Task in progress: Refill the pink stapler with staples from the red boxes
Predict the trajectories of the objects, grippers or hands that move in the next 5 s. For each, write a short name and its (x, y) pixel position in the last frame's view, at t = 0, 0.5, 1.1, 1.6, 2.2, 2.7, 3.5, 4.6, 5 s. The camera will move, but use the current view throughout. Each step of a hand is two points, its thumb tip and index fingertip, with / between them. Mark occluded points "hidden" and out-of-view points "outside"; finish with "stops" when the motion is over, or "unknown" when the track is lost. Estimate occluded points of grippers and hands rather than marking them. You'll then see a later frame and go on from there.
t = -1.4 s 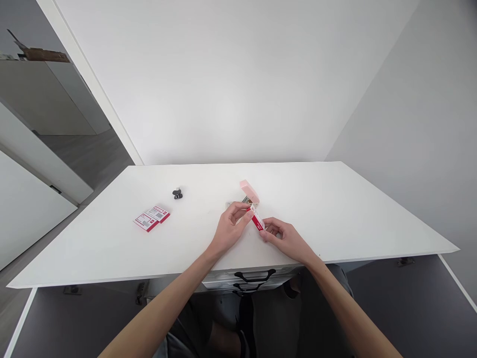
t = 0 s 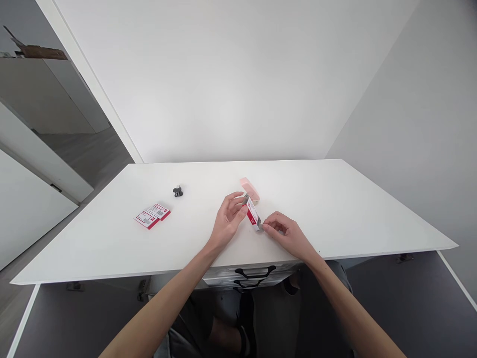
red and white staple box: (253, 214) (257, 216) (253, 213) (252, 214) (247, 209) (251, 205) (262, 212) (265, 222) (235, 224)
left hand: (248, 208)/(244, 195) (252, 213)/(249, 195) (247, 206)/(246, 196) (246, 205)/(245, 197) (240, 201)/(239, 195) (242, 202)/(239, 191) (253, 210)/(256, 203) (269, 233)/(266, 205) (237, 230)/(234, 216)
right hand: (263, 225)/(264, 230) (259, 233)/(263, 230) (262, 232)/(256, 231) (259, 233)/(259, 234) (264, 225)/(263, 222) (273, 217)/(268, 232) (277, 213)/(280, 231) (270, 226)/(276, 236) (274, 218)/(275, 236)

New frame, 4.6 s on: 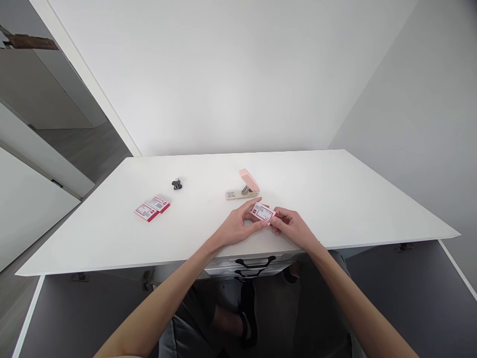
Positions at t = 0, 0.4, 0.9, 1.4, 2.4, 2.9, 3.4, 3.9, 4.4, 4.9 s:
red and white staple box: (263, 213) (233, 214) (174, 196) (179, 197) (171, 195) stops
strip of metal staples: (266, 219) (266, 219) (266, 219) (266, 219) (262, 216) (243, 197) (229, 188) (230, 185) (235, 183) (242, 188)
left hand: (268, 224)/(265, 197) (236, 222)/(233, 208) (176, 200)/(177, 186) (185, 197)/(178, 181) (269, 217)/(266, 216) (247, 197)/(249, 196) (233, 186)/(230, 183) (232, 184)/(232, 184) (237, 186)/(237, 184) (242, 188)/(244, 188)
right hand: (268, 216)/(274, 227) (273, 209)/(274, 227) (272, 209)/(274, 227) (274, 207)/(274, 225) (281, 201)/(276, 219) (277, 202)/(275, 220) stops

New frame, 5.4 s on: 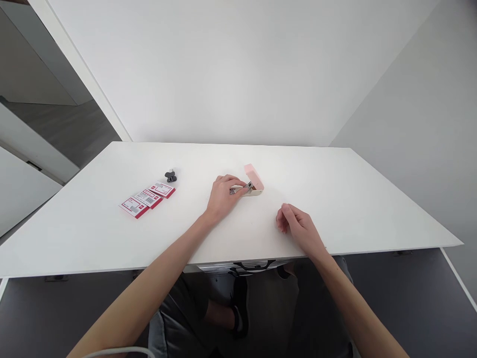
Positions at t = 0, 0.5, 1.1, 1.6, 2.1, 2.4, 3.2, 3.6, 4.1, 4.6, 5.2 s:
pink stapler: (253, 182) (253, 182) (253, 182) (253, 182) (253, 182) (254, 184) (251, 185) (251, 185) (247, 185) (247, 185) (263, 194)
red and white staple box: (162, 189) (162, 189) (162, 189) (162, 189) (162, 189) (162, 189) (162, 189) (162, 189) (162, 189) (160, 194) (191, 202)
left hand: (246, 188)/(247, 187) (246, 190)/(248, 188) (247, 193)/(243, 189) (248, 194)/(244, 193) (247, 193)/(241, 184) (246, 191)/(254, 168) (237, 194)/(251, 175) (237, 194)/(248, 176) (216, 197)/(220, 179) (172, 195)/(149, 179) (199, 209)/(186, 188)
right hand: (284, 204)/(281, 224) (282, 205)/(280, 224) (282, 205)/(281, 225) (282, 204)/(281, 224) (282, 205)/(281, 225) (282, 205)/(281, 224) (282, 205)/(281, 225) (282, 206)/(281, 225) (278, 208)/(279, 224) (257, 194)/(264, 178) (260, 207)/(266, 199)

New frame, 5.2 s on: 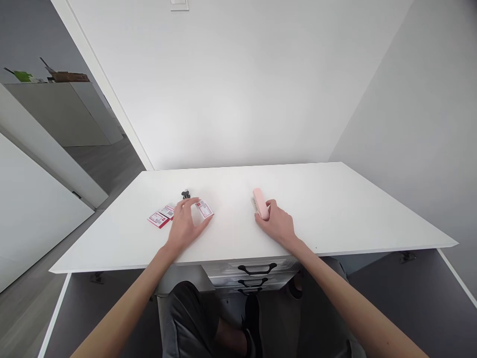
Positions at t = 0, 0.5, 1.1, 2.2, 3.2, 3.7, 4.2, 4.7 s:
red and white staple box: (204, 210) (252, 212) (255, 219) stops
red and white staple box: (169, 211) (169, 211) (169, 211) (252, 210) (254, 211) (254, 210) (253, 210) (256, 214)
left hand: (210, 216)/(200, 201) (257, 222)/(254, 200) (211, 218)/(206, 201) (254, 219)/(249, 200) (256, 222)/(246, 196) (257, 225)/(248, 197) (258, 226)/(251, 199) (202, 214)/(198, 204)

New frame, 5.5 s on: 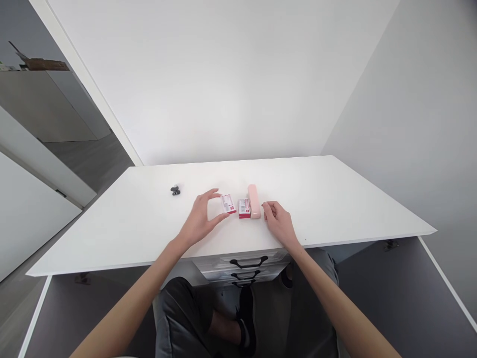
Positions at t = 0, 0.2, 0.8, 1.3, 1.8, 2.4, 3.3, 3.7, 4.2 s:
red and white staple box: (228, 204) (243, 202) stops
black binder clips: (175, 190) (175, 190) (176, 189) (176, 188) (211, 186) (241, 192) (246, 194) stops
left hand: (227, 213)/(222, 196) (242, 209)/(239, 188) (199, 191)/(194, 183) (180, 191)/(180, 187) (207, 185)/(209, 185) (237, 193)/(240, 191) (226, 206)/(235, 190) (199, 204)/(205, 195) (187, 201)/(187, 194)
right hand: (265, 203)/(263, 210) (265, 202)/(262, 209) (265, 203)/(262, 210) (263, 203)/(261, 209) (263, 204)/(261, 211) (264, 204)/(261, 209) (264, 203)/(262, 210) (262, 205)/(266, 197) (208, 216)/(213, 203)

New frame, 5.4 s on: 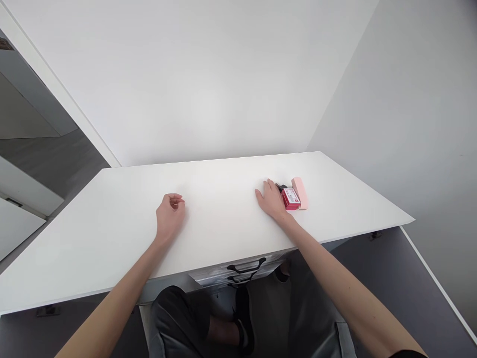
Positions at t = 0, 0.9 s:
pink stapler: (300, 193) (321, 190)
red and white staple box: (292, 208) (314, 208)
red and white staple box: (292, 205) (314, 205)
red and white staple box: (291, 196) (313, 197)
black binder clips: (282, 187) (303, 188)
right hand: (258, 190)/(263, 183) (288, 210)/(285, 198)

